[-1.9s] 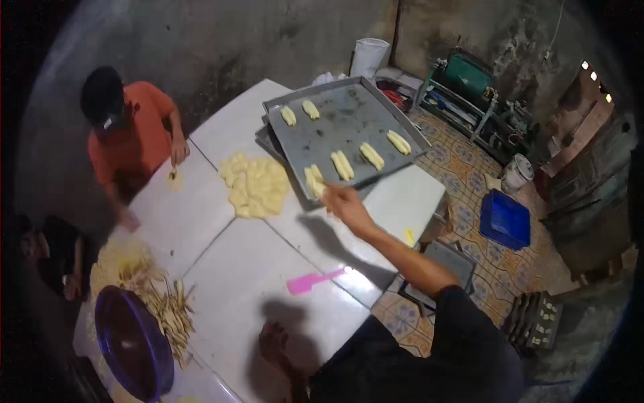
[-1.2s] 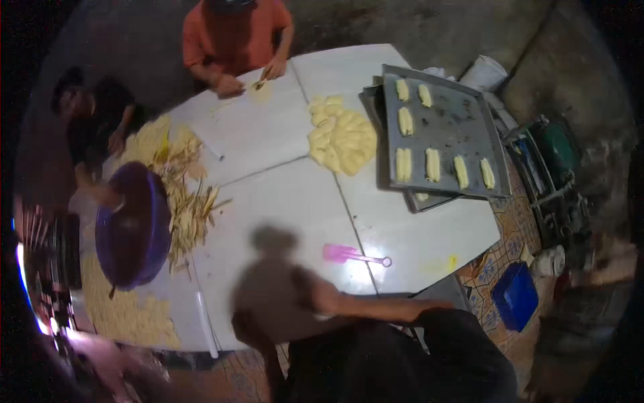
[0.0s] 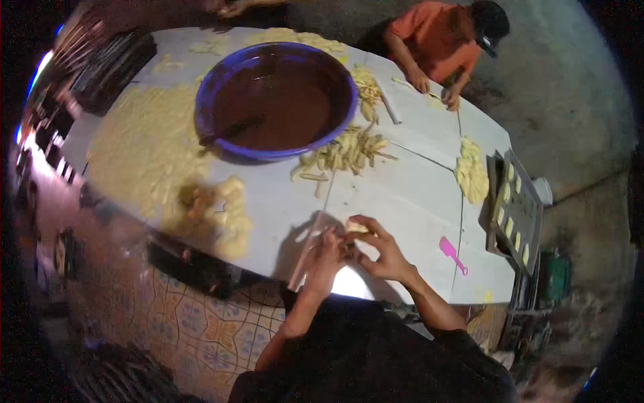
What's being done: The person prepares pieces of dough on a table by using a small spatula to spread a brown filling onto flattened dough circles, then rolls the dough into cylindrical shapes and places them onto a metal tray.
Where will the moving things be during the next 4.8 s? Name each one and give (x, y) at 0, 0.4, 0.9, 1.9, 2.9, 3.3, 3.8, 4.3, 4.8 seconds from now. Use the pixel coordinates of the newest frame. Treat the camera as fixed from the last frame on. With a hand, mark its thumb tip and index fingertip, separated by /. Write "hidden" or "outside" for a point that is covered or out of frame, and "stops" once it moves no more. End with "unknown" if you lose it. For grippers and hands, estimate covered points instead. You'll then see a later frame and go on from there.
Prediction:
pink plastic spatula: (453, 254) (453, 254) (453, 254) (453, 254) (425, 213) (310, 133) (370, 154) (406, 270) (438, 244)
white rolling pin: (307, 252) (307, 252) (307, 252) (392, 268) (308, 244) (305, 253) (300, 257) (293, 251) (298, 252)
pale dough piece: (356, 228) (397, 258) (392, 267) (393, 255) (395, 250) stops
left hand: (331, 231)/(338, 227) (387, 251)/(385, 240) (390, 276)/(386, 245) (373, 271)/(376, 252) (306, 249)/(309, 230) (316, 264)/(313, 241) (303, 255)/(305, 242) (294, 251)/(301, 229) (303, 249)/(306, 229)
right hand: (360, 250)/(348, 233) (394, 255)/(391, 249) (386, 271)/(389, 253) (397, 276)/(401, 261) (426, 214)/(425, 212) (303, 134)/(302, 132) (375, 159)/(354, 164) (397, 279)/(398, 260) (429, 240)/(428, 229)

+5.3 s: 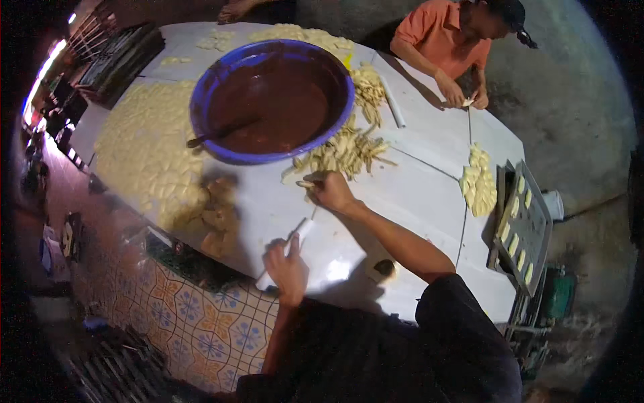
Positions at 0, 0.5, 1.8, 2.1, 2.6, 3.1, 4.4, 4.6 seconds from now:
pale dough piece: (383, 266) (381, 257) (383, 247) (392, 237) (376, 301) stops
banana strip: (306, 184) (380, 256) hidden hidden hidden hidden hidden hidden
left hand: (294, 252)/(293, 234) (374, 253)/(376, 250) (380, 254)/(370, 226) (384, 218)/(382, 189) (356, 301)/(373, 280) (261, 273)/(251, 263) (372, 257)/(371, 242) (372, 265)/(376, 242)
right hand: (311, 189)/(309, 179) (383, 262)/(380, 252) (382, 255)/(397, 237) (421, 217)/(413, 207) (388, 303)/(383, 290) (330, 276)/(322, 264) (389, 259)/(387, 251) (385, 273)/(389, 255)

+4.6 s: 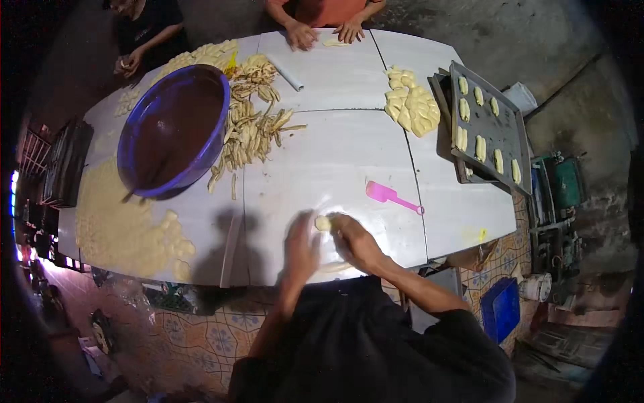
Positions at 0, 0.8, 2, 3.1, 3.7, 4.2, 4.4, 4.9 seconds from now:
pink plastic spatula: (391, 197) (391, 197) (385, 199) (240, 156) (351, 232) (360, 214) (363, 208) (371, 191)
white rolling pin: (231, 248) (319, 232) (276, 197) (233, 263) (227, 261) (232, 262) (232, 262) (271, 264)
banana strip: (233, 186) (233, 186) (233, 186) (233, 186) (233, 186) (233, 186) (234, 190) (318, 210)
left hand: (320, 233)/(313, 209) (308, 235)/(311, 224) (292, 197)/(286, 173) (238, 258)/(235, 248) (234, 257)/(226, 241) (238, 254)/(233, 243) (239, 255)/(233, 242) (281, 225)/(276, 209)
right hand: (339, 235)/(334, 215) (350, 228)/(346, 214) (386, 204)/(388, 192) (263, 153)/(255, 159) (356, 242)/(352, 229) (271, 194)/(258, 185) (241, 188)/(232, 184) (328, 212)/(321, 205)

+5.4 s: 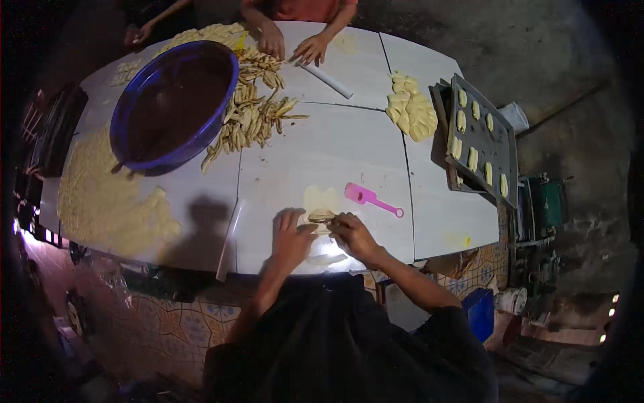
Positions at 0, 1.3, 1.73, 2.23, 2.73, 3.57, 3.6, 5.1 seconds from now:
pale dough piece: (327, 261) (327, 261) (323, 267) (312, 266) (464, 160) (472, 128) stops
pale dough piece: (321, 211) (326, 195) (321, 258) (311, 259) (466, 161) (475, 129) stops
left hand: (315, 233)/(314, 224) (317, 190)/(313, 161) (304, 254)/(312, 234) (301, 258)/(293, 242) (347, 226)/(341, 214) (300, 224)/(295, 215) (298, 223)/(292, 212) (186, 246)/(163, 220)
right hand: (336, 232)/(329, 224) (339, 178)/(341, 167) (340, 255)/(328, 240) (319, 272)/(311, 242) (467, 161)/(459, 153) (436, 244)/(452, 236) (437, 242)/(451, 236) (178, 231)/(179, 222)

